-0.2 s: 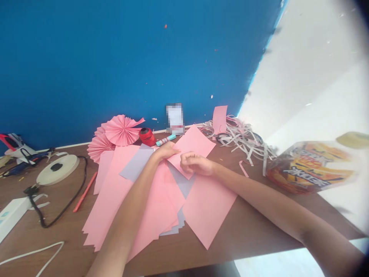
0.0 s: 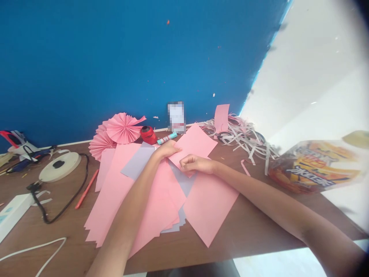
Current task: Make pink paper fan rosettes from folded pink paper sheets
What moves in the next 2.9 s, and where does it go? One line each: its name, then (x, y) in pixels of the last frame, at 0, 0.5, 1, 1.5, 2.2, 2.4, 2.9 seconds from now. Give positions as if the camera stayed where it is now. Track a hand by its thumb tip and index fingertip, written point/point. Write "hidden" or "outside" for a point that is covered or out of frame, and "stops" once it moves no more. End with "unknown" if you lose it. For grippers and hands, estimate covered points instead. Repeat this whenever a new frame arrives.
folded pink paper sheet: (193, 148) (193, 149) (191, 149) (191, 149) (191, 143) (191, 148) (215, 194)
left hand: (183, 150)/(180, 152) (183, 150)/(180, 152) (183, 150)/(181, 152) (183, 150)/(181, 151) (182, 146)/(181, 147) (179, 143)/(181, 152) (189, 145)/(188, 152)
right hand: (181, 170)/(192, 170) (186, 169)/(197, 166) (196, 145)/(206, 147) unknown

